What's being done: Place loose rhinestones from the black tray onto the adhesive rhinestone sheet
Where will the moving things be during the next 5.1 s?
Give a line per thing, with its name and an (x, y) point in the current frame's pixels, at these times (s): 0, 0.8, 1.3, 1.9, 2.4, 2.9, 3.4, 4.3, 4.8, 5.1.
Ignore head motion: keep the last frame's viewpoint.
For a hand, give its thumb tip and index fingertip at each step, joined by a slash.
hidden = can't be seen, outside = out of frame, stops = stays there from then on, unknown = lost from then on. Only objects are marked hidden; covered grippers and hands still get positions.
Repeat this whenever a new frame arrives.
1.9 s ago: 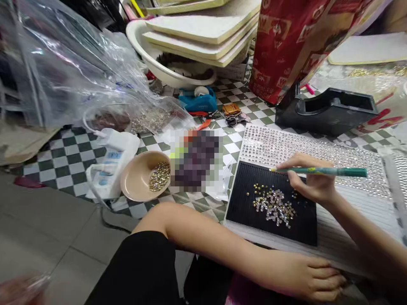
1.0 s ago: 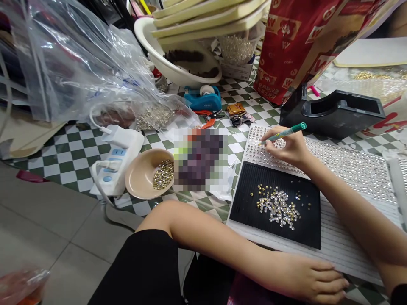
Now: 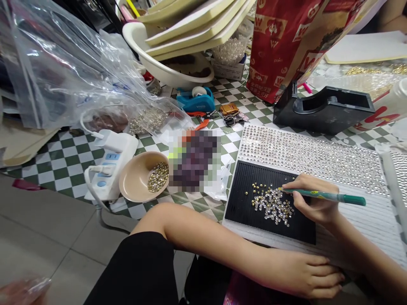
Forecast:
green rhinestone picker pen: (322, 195) (291, 148) (284, 147) (284, 149) (311, 171) (321, 208) (323, 185) (288, 146) (326, 210) (319, 211)
left hand: (324, 292)/(337, 290) (322, 292)/(338, 291) (320, 293)/(337, 291) (320, 292)/(337, 290) (322, 292)/(336, 290) (318, 289)/(333, 291) (320, 292)/(336, 290) (321, 292)/(338, 290) (318, 287)/(333, 289) (318, 288)/(333, 290)
right hand: (292, 190)/(283, 191) (270, 148)/(263, 146) (266, 148)/(260, 147) (265, 148)/(259, 148) (283, 163)/(272, 162) (291, 196)/(281, 194) (293, 177)/(283, 172) (271, 145)/(265, 143) (296, 197)/(284, 192) (293, 199)/(282, 194)

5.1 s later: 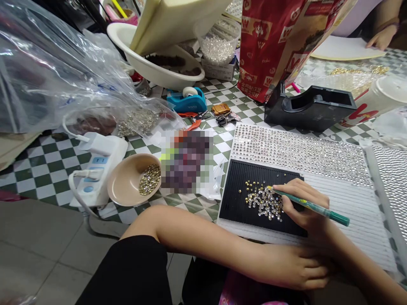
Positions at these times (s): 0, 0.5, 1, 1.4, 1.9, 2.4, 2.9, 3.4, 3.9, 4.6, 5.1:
green rhinestone picker pen: (308, 205) (280, 142) (274, 142) (292, 146) (315, 205) (305, 169) (270, 142) (269, 143) (271, 143) (292, 148) (317, 208)
right hand: (284, 195)/(273, 191) (261, 142)/(255, 139) (257, 143)/(251, 140) (269, 146)/(262, 143) (287, 196)/(278, 192) (279, 163)/(270, 158) (253, 141)/(246, 141) (253, 142)/(246, 141) (254, 142)/(248, 143) (269, 146)/(259, 142) (290, 195)/(275, 192)

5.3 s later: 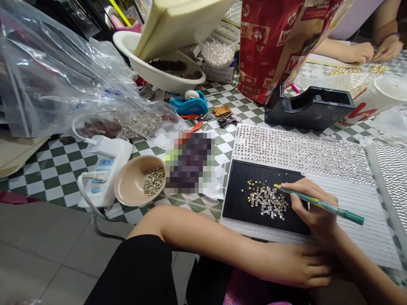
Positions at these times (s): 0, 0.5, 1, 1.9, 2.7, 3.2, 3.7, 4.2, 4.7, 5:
green rhinestone picker pen: (319, 203) (270, 139) (266, 141) (308, 205) (268, 140) (265, 141) (319, 194) (316, 202) (268, 136) (263, 136)
right hand: (293, 191)/(280, 188) (253, 141)/(248, 140) (250, 143)/(246, 142) (282, 195)/(273, 190) (251, 140)/(245, 139) (249, 141)/(243, 143) (288, 183)/(277, 179) (288, 192)/(278, 190) (250, 141)/(244, 141) (247, 142)/(242, 143)

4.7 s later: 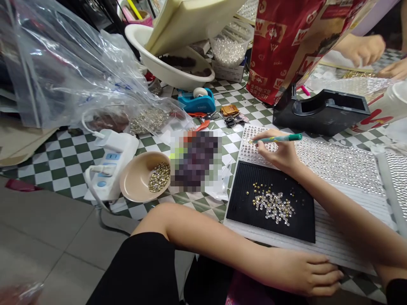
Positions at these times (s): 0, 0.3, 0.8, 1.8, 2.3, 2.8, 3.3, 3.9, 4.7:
green rhinestone picker pen: (278, 139) (272, 139) (270, 139) (336, 211) (282, 136) (271, 138) (271, 137) (332, 209) (285, 147)
right hand: (258, 143)/(253, 143) (255, 144)/(250, 145) (253, 143)/(248, 144) (303, 197)/(289, 191) (261, 141)/(254, 141) (256, 141)/(249, 142) (256, 140)/(250, 141) (299, 197)/(288, 194) (263, 147)/(256, 145)

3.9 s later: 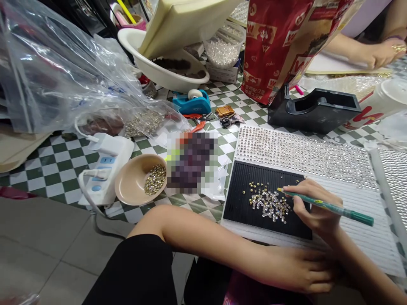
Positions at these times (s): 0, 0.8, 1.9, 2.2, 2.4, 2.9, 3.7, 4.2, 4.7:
green rhinestone picker pen: (326, 205) (279, 146) (308, 169) (313, 203) (308, 202) (276, 140) (261, 135) (303, 115) outside
left hand: (316, 283)/(329, 285) (316, 287)/(334, 283) (317, 285)/(330, 284) (316, 283)/(330, 286) (314, 281)/(329, 286) (318, 286)/(333, 283) (312, 288)/(336, 284) (317, 288)/(335, 284) (316, 288)/(339, 288)
right hand: (294, 195)/(283, 192) (257, 146)/(251, 145) (277, 165)/(267, 165) (284, 196)/(275, 196) (283, 195)/(274, 195) (255, 142)/(249, 143) (247, 139)/(242, 140) (269, 119)/(262, 116) (360, 178)/(354, 166)

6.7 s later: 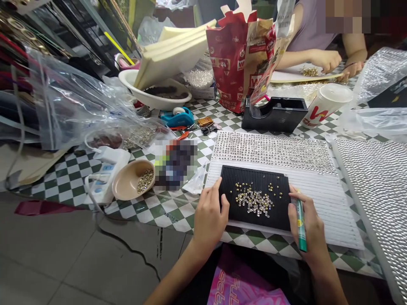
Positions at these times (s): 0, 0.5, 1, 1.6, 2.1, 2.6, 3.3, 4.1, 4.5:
green rhinestone picker pen: (300, 220) (320, 204) (305, 196) stops
translucent white plastic bag: (375, 124) (375, 124) (375, 124) (375, 124) outside outside outside outside outside
small metal tweezers: hidden hidden hidden hidden hidden hidden hidden (351, 141) (271, 130)
left hand: (222, 195)/(222, 178) (212, 188)/(218, 188) (209, 180)/(214, 177) (211, 173)/(214, 170) (211, 171)/(215, 168) (212, 172)/(215, 168) (211, 172)/(215, 169) (207, 173)/(214, 168) (245, 162)/(248, 159)
right hand: (290, 206)/(289, 195) (317, 202)/(320, 180) (318, 198)/(325, 178) outside unknown

